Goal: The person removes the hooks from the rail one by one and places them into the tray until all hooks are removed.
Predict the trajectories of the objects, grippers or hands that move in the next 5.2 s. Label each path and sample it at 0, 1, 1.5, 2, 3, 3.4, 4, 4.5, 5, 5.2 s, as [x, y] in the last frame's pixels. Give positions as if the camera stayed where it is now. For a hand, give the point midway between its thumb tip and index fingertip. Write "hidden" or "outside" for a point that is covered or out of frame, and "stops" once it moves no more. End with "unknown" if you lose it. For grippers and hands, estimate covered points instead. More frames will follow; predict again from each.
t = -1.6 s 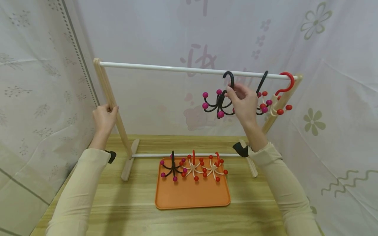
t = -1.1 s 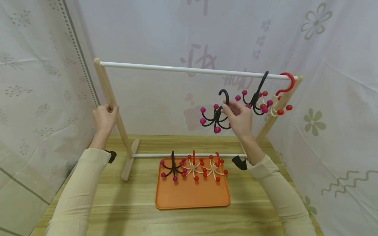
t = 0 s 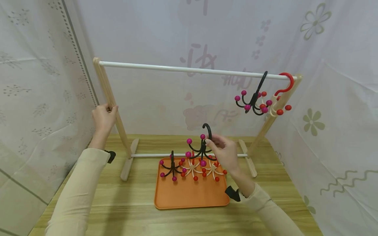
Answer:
black hook with magenta balls: [203, 147] [185, 175] [178, 185] [170, 189] stops
right hand: [202, 140] [182, 171] [172, 182] [164, 189] [162, 189] [173, 171] [214, 124] [249, 93] [258, 83] [257, 82]

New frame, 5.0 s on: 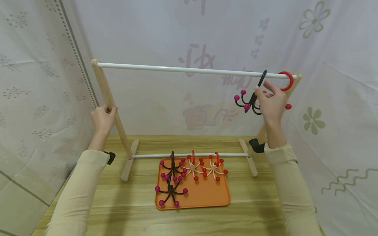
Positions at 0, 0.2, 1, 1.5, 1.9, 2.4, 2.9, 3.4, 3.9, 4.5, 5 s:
black hook with magenta balls: [253, 98] [254, 98] [255, 98] [253, 95] [250, 94] [245, 100] [236, 115] [229, 132] [223, 145] [215, 159] [209, 171]
right hand: [257, 83] [256, 81] [259, 80] [258, 80] [256, 79] [249, 90] [238, 107] [229, 126] [223, 140] [215, 154] [207, 166]

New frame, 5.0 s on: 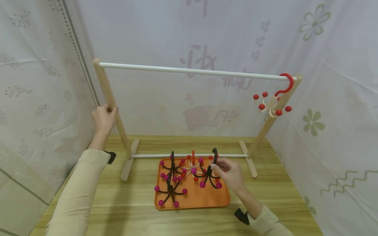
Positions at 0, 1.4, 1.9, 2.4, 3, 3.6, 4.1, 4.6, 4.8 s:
black hook with magenta balls: [209, 171] [195, 185] stops
right hand: [207, 166] [190, 181] [189, 185] [187, 186] [201, 167] [235, 133] [262, 109] [284, 91] [290, 86]

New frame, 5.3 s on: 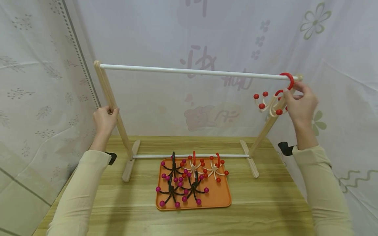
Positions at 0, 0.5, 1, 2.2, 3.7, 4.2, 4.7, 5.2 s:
cream and red hook with red balls: [275, 102] [275, 102] [276, 102] [267, 109] [242, 137] [237, 148] [230, 163] [225, 174]
right hand: [286, 85] [286, 84] [285, 83] [276, 95] [249, 130] [243, 141] [236, 155] [228, 169]

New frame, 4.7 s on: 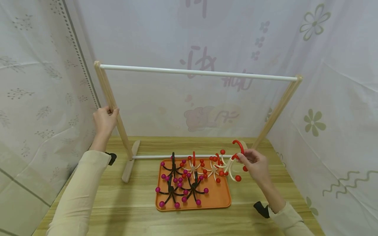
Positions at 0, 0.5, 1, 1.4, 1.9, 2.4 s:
cream and red hook with red balls: [230, 163] [225, 175] [221, 184] [220, 188] [219, 189] hidden
right hand: [235, 156] [227, 169] [221, 179] [220, 184] [218, 186] unknown

